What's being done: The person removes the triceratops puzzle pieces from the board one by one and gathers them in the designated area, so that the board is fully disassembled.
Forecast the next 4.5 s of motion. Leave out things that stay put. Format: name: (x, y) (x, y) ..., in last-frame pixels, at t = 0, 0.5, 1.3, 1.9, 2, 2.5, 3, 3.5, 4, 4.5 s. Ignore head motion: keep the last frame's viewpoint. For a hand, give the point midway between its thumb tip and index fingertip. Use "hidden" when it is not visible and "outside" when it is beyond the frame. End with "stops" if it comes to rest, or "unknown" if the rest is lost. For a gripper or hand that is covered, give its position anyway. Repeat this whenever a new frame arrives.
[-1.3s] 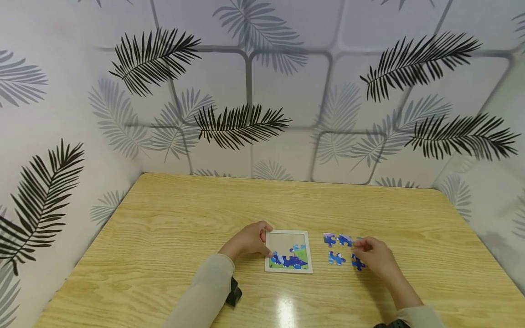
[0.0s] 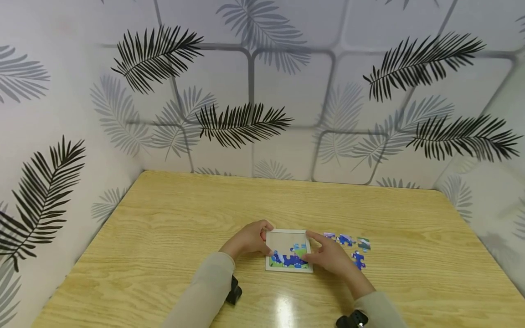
light blue and green puzzle piece: (299, 250) (299, 250) (299, 250) (299, 250) (299, 250) (300, 250) (299, 248) (267, 233) (246, 236) (239, 239)
left hand: (274, 235) (274, 235) (280, 230) (295, 243) (295, 244) (295, 240) (294, 237) (264, 225) (244, 229) (238, 230)

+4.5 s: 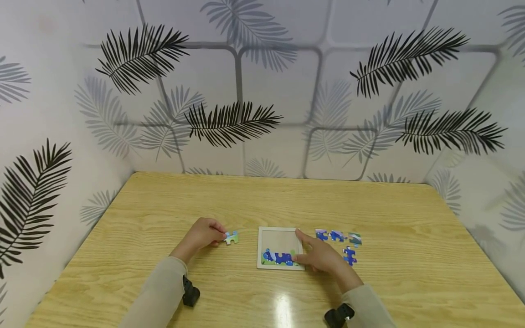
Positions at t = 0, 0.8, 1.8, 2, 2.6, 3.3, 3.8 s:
left hand: (230, 229) (229, 229) (250, 229) (255, 231) (267, 244) (268, 249) (268, 249)

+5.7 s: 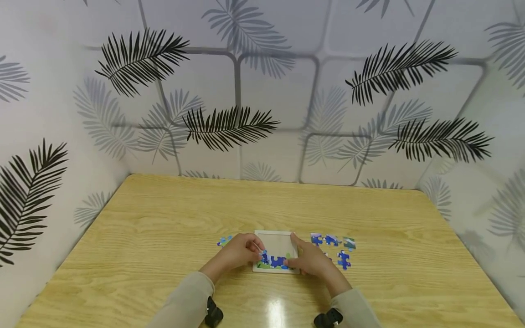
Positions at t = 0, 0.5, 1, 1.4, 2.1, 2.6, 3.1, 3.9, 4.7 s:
blue and green corner puzzle piece: (263, 260) (252, 252) (243, 246) (244, 242) stops
left hand: (264, 247) (254, 238) (245, 234) (246, 231) (245, 229) (248, 230) (264, 240) (272, 254) (273, 255)

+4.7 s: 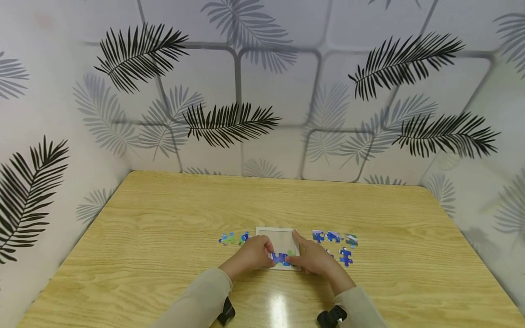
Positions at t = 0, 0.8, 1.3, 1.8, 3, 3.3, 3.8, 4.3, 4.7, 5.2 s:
dark blue edge puzzle piece: (277, 258) (277, 258) (271, 251) (245, 253) (223, 256) stops
left hand: (274, 252) (272, 249) (264, 241) (241, 242) (220, 244) (224, 241) (247, 241) (271, 248) (285, 252) (286, 253)

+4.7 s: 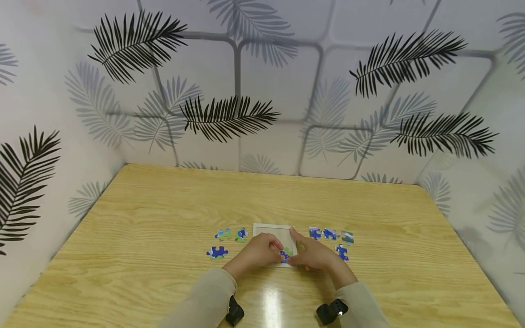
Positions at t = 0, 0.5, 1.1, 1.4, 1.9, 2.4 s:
green puzzle piece with blue tail: (286, 256) (287, 255) (288, 256) (287, 255) (264, 255) (236, 251)
left hand: (282, 249) (283, 250) (284, 246) (282, 246) (262, 244) (238, 240)

